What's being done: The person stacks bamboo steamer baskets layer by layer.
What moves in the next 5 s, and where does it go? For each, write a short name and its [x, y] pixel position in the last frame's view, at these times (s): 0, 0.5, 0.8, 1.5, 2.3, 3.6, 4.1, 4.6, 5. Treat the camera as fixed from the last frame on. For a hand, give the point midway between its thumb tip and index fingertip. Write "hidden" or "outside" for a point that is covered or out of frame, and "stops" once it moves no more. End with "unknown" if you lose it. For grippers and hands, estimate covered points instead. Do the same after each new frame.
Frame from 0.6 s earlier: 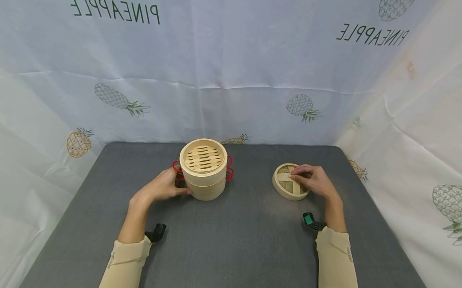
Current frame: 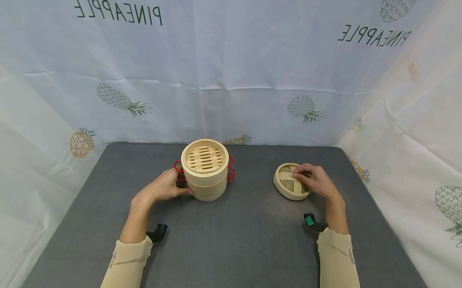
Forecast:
woven bamboo steamer lid: [292, 182] [292, 177] [290, 174] [282, 163] [267, 152] [245, 144] [235, 145] [229, 144] [223, 145]
right hand: [295, 177] [295, 172] [294, 169] [286, 158] [270, 147] [247, 138] [236, 138] [229, 137] [224, 139]

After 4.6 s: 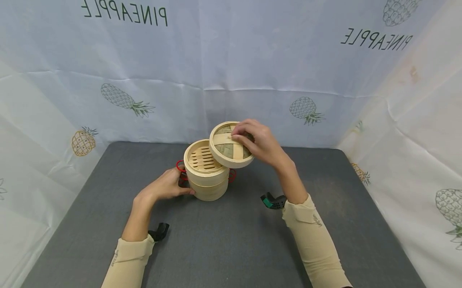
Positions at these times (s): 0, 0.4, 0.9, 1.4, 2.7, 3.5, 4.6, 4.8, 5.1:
woven bamboo steamer lid: [232, 144] [226, 146] [221, 146] [213, 148] [204, 152] stops
right hand: [232, 138] [227, 140] [221, 139] [213, 141] [203, 147] stops

